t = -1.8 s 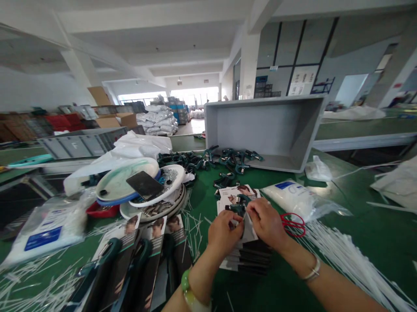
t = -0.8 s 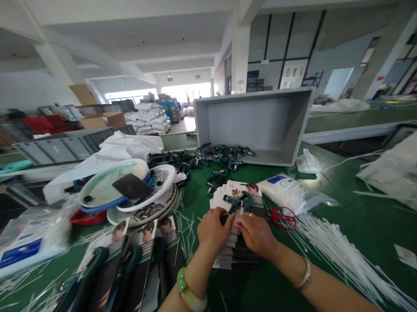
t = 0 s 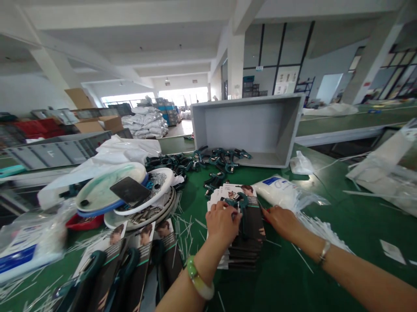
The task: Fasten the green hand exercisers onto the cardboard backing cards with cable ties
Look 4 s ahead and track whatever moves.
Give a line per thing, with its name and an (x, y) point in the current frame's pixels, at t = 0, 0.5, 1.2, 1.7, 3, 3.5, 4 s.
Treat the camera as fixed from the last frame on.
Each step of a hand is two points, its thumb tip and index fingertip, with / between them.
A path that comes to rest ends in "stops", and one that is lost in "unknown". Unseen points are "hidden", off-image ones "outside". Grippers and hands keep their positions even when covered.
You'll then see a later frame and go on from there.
green hand exerciser: (237, 205) (237, 205) (237, 205) (237, 205) (232, 208) (177, 228) (98, 257)
printed cardboard backing card: (241, 213) (241, 213) (241, 213) (241, 213) (236, 214) (181, 236) (107, 265)
red-handled scissors: (267, 213) (265, 211) (253, 211) (255, 215) (284, 199) (277, 192) (277, 192)
right hand: (272, 216)/(262, 212) (277, 215)/(265, 208) (258, 213)/(250, 206) (262, 218)/(253, 214) (278, 206)/(274, 196) (271, 217)/(270, 216) (276, 212)/(275, 212)

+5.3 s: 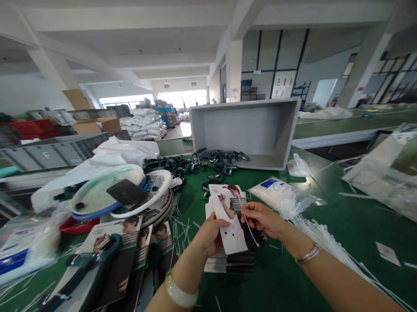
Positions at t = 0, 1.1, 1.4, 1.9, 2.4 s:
printed cardboard backing card: (235, 218) (231, 209) (235, 216) (241, 221) (222, 215)
white cable tie: (250, 227) (239, 209) (233, 212) (248, 241) (242, 197)
left hand: (231, 222)/(229, 209) (228, 206)/(220, 195) (230, 208)/(222, 202) (227, 218)/(224, 202) (217, 215)/(222, 209)
right hand: (240, 211)/(245, 216) (253, 212)/(251, 216) (242, 215)/(239, 216) (250, 203)/(247, 211) (229, 207)/(227, 213)

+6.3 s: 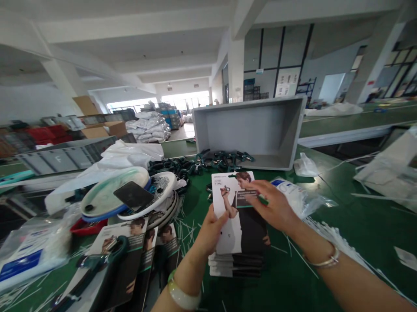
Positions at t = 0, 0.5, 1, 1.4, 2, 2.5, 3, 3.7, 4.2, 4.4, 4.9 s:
printed cardboard backing card: (238, 214) (232, 210) (229, 212) (230, 217) (227, 217) (226, 219) (227, 217) (232, 219) (234, 214) (231, 213) (240, 201)
white cable tie: hidden hidden hidden hidden hidden (225, 193) (227, 192) (234, 194) (233, 192) (232, 193) (233, 199)
white cable tie: hidden hidden (294, 227) (286, 224) (244, 212) (244, 215) (236, 213) (255, 225) (222, 236) hidden hidden
left hand: (230, 210)/(223, 198) (226, 205)/(219, 196) (225, 213)/(217, 202) (224, 224)/(212, 209) (223, 231)/(215, 226) (215, 228)/(213, 220) (214, 226)/(213, 218) (229, 235)/(227, 225) (225, 223)/(217, 225) (225, 220)/(219, 221) (240, 202)/(239, 208)
right hand: (255, 195)/(251, 191) (291, 236)/(287, 235) (296, 226)/(299, 234) (279, 218)/(282, 219) (238, 221)/(242, 223) (233, 225)/(231, 226) (228, 224)/(227, 228) (238, 231)/(235, 235) (243, 241)/(239, 217) (244, 235)/(237, 221) (255, 219)/(249, 208)

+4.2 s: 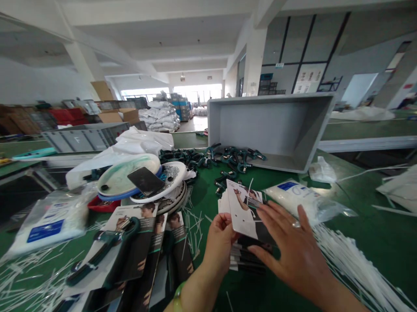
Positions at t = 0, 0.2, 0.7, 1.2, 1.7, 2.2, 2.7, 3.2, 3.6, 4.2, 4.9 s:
printed cardboard backing card: (249, 212) (246, 211) (255, 200) (254, 205) (239, 207) (241, 220) stops
green hand exerciser: hidden hidden hidden hidden hidden hidden hidden (246, 165) (243, 171) (232, 211) (238, 208)
white cable tie: (249, 190) (249, 191) (249, 197) (249, 203) (249, 209) hidden hidden hidden hidden hidden hidden
white cable tie: (235, 233) hidden hidden hidden (231, 208) (249, 233) (253, 233) stops
left hand: (239, 220)/(230, 221) (242, 217)/(233, 217) (261, 201)/(256, 206) (269, 212)/(263, 223) (249, 216)/(236, 206) (225, 226)/(223, 224) (227, 227)/(219, 215) (226, 227)/(221, 212) (225, 225)/(223, 208) (216, 217)/(218, 207) (241, 195)/(242, 195)
right hand: (257, 241)/(255, 216) (258, 234)/(252, 220) (272, 220)/(265, 207) (268, 219)/(260, 220) (256, 235)/(245, 218) (248, 182)/(248, 183) (240, 176)/(242, 176) (240, 165)/(242, 165) (240, 167)/(232, 163) (226, 201)/(220, 201) (243, 215)/(241, 218)

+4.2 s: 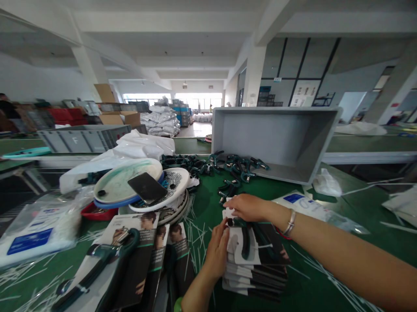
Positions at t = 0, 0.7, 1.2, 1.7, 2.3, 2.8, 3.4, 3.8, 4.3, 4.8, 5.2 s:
green hand exerciser: (244, 225) (252, 222) (252, 224) (253, 224) (254, 226) (255, 230) (257, 221) (250, 213) (251, 219) (256, 224) (248, 222)
white cable tie: (263, 247) (263, 247) (263, 247) (263, 247) (263, 247) (263, 247) hidden hidden hidden hidden (235, 234)
left hand: (227, 231)/(227, 219) (253, 208)/(254, 206) (252, 220)/(255, 219) (251, 218)/(255, 219) (256, 223)/(260, 217) (262, 220)/(261, 219) (255, 220)/(258, 221) (246, 222)/(249, 219) (253, 222)/(248, 218) (251, 217)/(245, 211) (235, 234)/(229, 230)
right hand: (238, 213)/(230, 213) (256, 230)/(253, 233) (255, 225)/(254, 230) (256, 225)/(256, 232) (255, 226)/(257, 229) (256, 222)/(256, 228) (251, 219)/(249, 217) (252, 217)/(248, 216) (259, 231)/(256, 235) (268, 245)/(263, 246) (258, 245)/(254, 246)

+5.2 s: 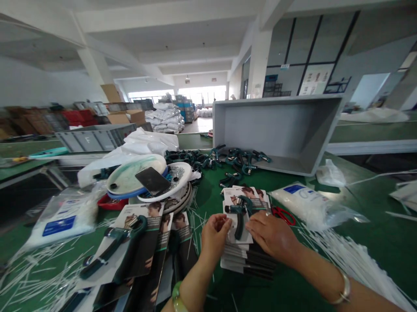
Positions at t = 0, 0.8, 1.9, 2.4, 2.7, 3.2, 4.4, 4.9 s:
printed cardboard backing card: (248, 217) (248, 217) (248, 217) (248, 217) (248, 217) (240, 206) (256, 208) (266, 216)
green hand exerciser: (242, 210) (242, 210) (242, 210) (242, 210) (242, 210) (239, 198) (251, 203) (255, 205)
white cable tie: (232, 221) (235, 219) (235, 219) (236, 219) (237, 216) (233, 210) (242, 220) hidden
left hand: (229, 219)/(225, 217) (230, 219)/(235, 216) (231, 220)/(235, 217) (235, 220)/(238, 219) (235, 219)/(237, 218) (229, 217)/(229, 213) (239, 212)/(234, 213) (242, 215)/(236, 211)
right hand: (249, 228)/(246, 230) (241, 219)/(236, 219) (241, 219)/(236, 220) (240, 217)/(238, 219) (246, 207)/(244, 212) (240, 208)/(239, 214) (252, 228)/(249, 232) (281, 220)/(279, 215)

